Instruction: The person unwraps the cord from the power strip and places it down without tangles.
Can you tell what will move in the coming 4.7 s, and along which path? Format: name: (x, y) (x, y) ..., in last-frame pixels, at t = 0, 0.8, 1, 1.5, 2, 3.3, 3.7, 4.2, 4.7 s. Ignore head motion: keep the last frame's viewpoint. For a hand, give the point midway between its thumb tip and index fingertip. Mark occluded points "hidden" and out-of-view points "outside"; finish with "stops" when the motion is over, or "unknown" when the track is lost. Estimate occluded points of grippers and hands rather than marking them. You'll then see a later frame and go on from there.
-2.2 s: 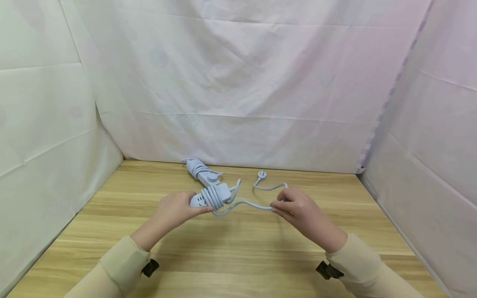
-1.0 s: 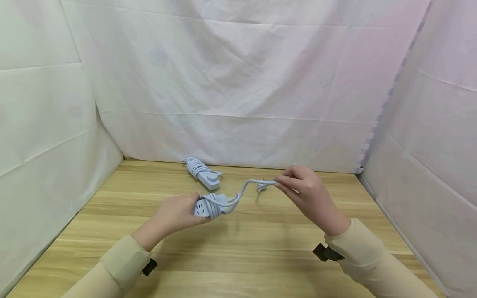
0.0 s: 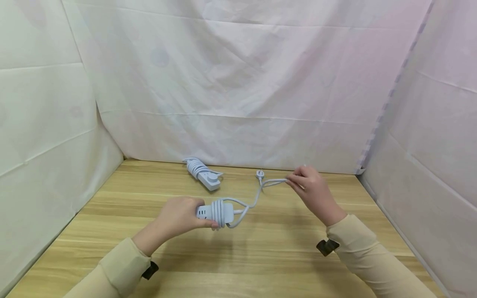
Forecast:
white power strip with cord: (204, 213) (205, 203) (203, 202) (203, 198) (205, 194) (208, 196) (209, 200) (208, 207) (207, 208)
left hand: (209, 224) (210, 213) (209, 211) (208, 206) (213, 201) (217, 199) (216, 208) (214, 217) (213, 217)
right hand: (288, 183) (290, 190) (290, 192) (272, 201) (241, 215) (235, 219) (243, 215) (251, 204) (256, 204)

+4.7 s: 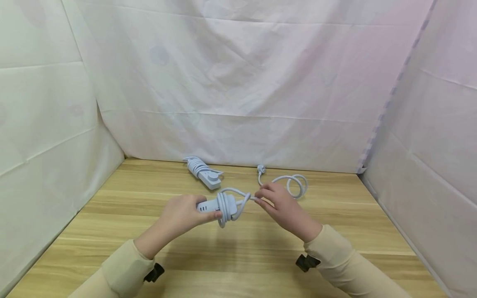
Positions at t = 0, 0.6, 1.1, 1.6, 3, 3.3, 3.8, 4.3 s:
white power strip with cord: (206, 207) (199, 198) (197, 198) (197, 203) (196, 211) (196, 211) (199, 210) (201, 204)
left hand: (213, 216) (205, 205) (201, 205) (200, 211) (201, 220) (201, 219) (206, 221) (211, 199)
right hand: (256, 203) (264, 211) (273, 215) (281, 206) (294, 171) (291, 176) (283, 183) (277, 185)

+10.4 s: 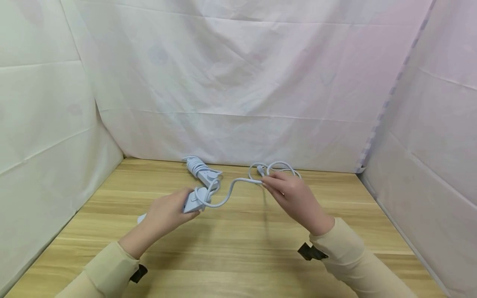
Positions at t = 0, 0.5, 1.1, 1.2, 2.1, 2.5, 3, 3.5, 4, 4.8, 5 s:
white power strip with cord: (188, 204) (188, 209) (185, 213) (184, 212) (183, 202) (184, 202) (190, 200) (197, 202) stops
left hand: (197, 205) (195, 217) (194, 222) (194, 220) (194, 207) (195, 205) (202, 205) (209, 207) (209, 210) stops
right hand: (263, 184) (265, 170) (281, 162) (283, 163) (278, 183) (274, 186) (259, 195) (247, 204) (258, 210) (289, 203) (294, 202)

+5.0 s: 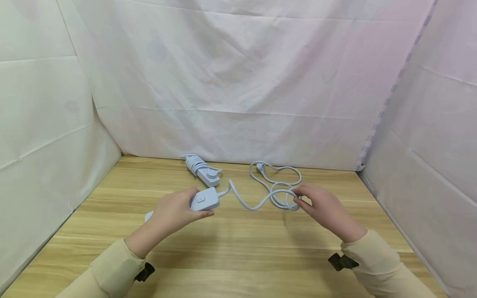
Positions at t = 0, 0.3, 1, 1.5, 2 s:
white power strip with cord: (194, 203) (194, 205) (196, 213) (199, 218) (202, 220)
left hand: (205, 208) (206, 212) (214, 218) (218, 222) (222, 225)
right hand: (295, 200) (301, 201) (302, 211) (301, 214) (296, 211)

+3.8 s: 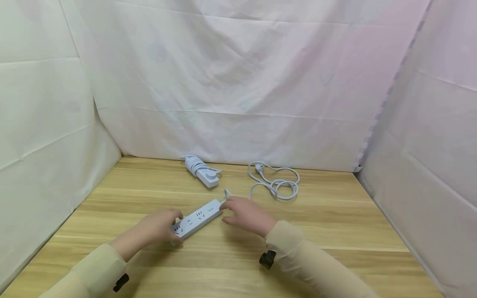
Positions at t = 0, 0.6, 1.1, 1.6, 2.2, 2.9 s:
white power strip with cord: (197, 219) (204, 215) (222, 214) (242, 211) (257, 202) (258, 186)
left hand: (181, 233) (187, 226) (208, 222) (228, 217) (243, 207) (245, 189)
right hand: (221, 217) (221, 208) (239, 209) (260, 209) (272, 199) (273, 184)

